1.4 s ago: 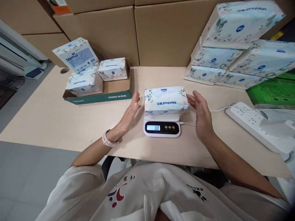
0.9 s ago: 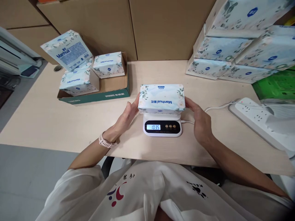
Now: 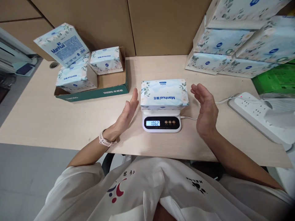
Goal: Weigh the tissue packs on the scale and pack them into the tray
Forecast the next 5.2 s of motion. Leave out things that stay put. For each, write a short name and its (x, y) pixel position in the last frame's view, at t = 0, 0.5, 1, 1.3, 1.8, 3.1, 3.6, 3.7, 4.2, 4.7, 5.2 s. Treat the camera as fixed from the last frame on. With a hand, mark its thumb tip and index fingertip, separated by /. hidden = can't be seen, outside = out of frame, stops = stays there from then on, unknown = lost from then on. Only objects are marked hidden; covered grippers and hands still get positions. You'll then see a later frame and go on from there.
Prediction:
floral Manhua tissue pack: (106, 60) (106, 60) (106, 60) (106, 60) (106, 60) (106, 60) (111, 63) (111, 63) (120, 37) (165, 92) (166, 90)
left hand: (127, 97)/(138, 84) (128, 98)/(139, 86) (129, 98)/(141, 85) (129, 98)/(140, 86) (141, 105)/(150, 85) (100, 46)/(92, 44) (101, 55)/(103, 58) unknown
right hand: (206, 99)/(196, 85) (202, 101)/(191, 88) (198, 102)/(186, 90) (196, 104)/(185, 91) (179, 112)/(181, 87) outside (111, 52)/(114, 53) (108, 52)/(112, 54) (129, 43)/(127, 11) (178, 111)/(183, 88) (203, 104)/(205, 86)

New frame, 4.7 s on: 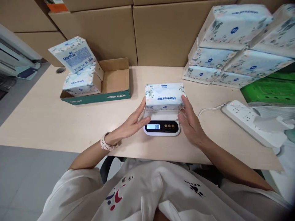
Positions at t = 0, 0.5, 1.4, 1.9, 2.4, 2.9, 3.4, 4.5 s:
floral Manhua tissue pack: (165, 98) (166, 96) (166, 96) (166, 96) (166, 96) (166, 96) (166, 96) outside
left hand: (151, 120)/(148, 94) (130, 103)/(139, 93) (128, 107)/(141, 96) (131, 107)/(143, 99) (132, 108)/(140, 102) (133, 107)/(140, 104) (137, 110)/(141, 99) outside
right hand: (177, 115)/(182, 95) (199, 109)/(201, 94) (202, 109)/(199, 98) (201, 108)/(198, 97) (199, 108)/(197, 98) (200, 108)/(195, 100) (193, 105)/(185, 99) unknown

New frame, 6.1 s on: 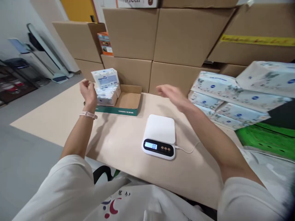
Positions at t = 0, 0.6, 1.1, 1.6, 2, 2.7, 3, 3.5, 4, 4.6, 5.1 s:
floral Manhua tissue pack: (105, 96) (110, 98) (152, 103) (165, 121) stops
right hand: (159, 86)/(155, 89) (114, 86)/(111, 93) (165, 103)/(165, 95) (189, 125)/(184, 120) (195, 127)/(183, 124) (194, 128)/(181, 125) (194, 129)/(181, 125) (195, 129)/(186, 124) (202, 128)/(199, 125) (190, 131)/(182, 129) (190, 131)/(182, 129)

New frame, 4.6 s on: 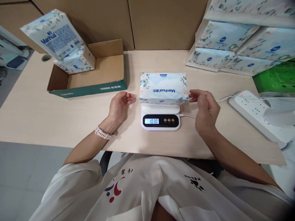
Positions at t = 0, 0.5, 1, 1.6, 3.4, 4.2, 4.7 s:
floral Manhua tissue pack: (53, 35) (53, 35) (53, 35) (53, 35) (55, 37) (165, 82) (162, 90)
left hand: (126, 92)/(127, 97) (125, 90)/(123, 99) (125, 91)/(123, 100) (126, 90)/(125, 97) (44, 29)/(30, 26) (159, 112)/(154, 76) (137, 109)/(131, 78)
right hand: (202, 94)/(189, 92) (201, 93)/(188, 93) (197, 96)/(186, 92) (199, 95)/(189, 90) (163, 75)/(160, 60) (185, 83)/(186, 56) unknown

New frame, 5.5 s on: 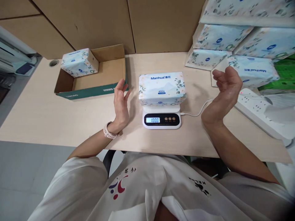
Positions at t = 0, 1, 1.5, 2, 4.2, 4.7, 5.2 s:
floral Manhua tissue pack: (162, 89) (162, 89) (162, 89) (177, 78) (205, 68) stops
floral Manhua tissue pack: (79, 63) (79, 63) (79, 63) (79, 63) (87, 61) (89, 61) outside
left hand: (118, 90)/(124, 80) (118, 91)/(125, 80) (119, 89)/(127, 83) (159, 79)/(165, 71) unknown
right hand: (227, 89)/(224, 69) (227, 92)/(219, 71) (224, 89)/(214, 72) (189, 90)/(195, 70) (92, 43)/(90, 57) (94, 40)/(94, 53) outside

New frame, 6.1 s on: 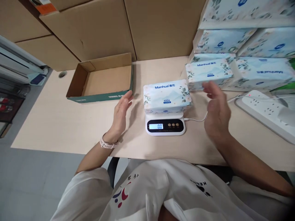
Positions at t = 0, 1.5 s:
left hand: (127, 95)/(133, 92) (125, 104)/(127, 102)
right hand: (209, 102)/(208, 80) (220, 100)/(224, 83)

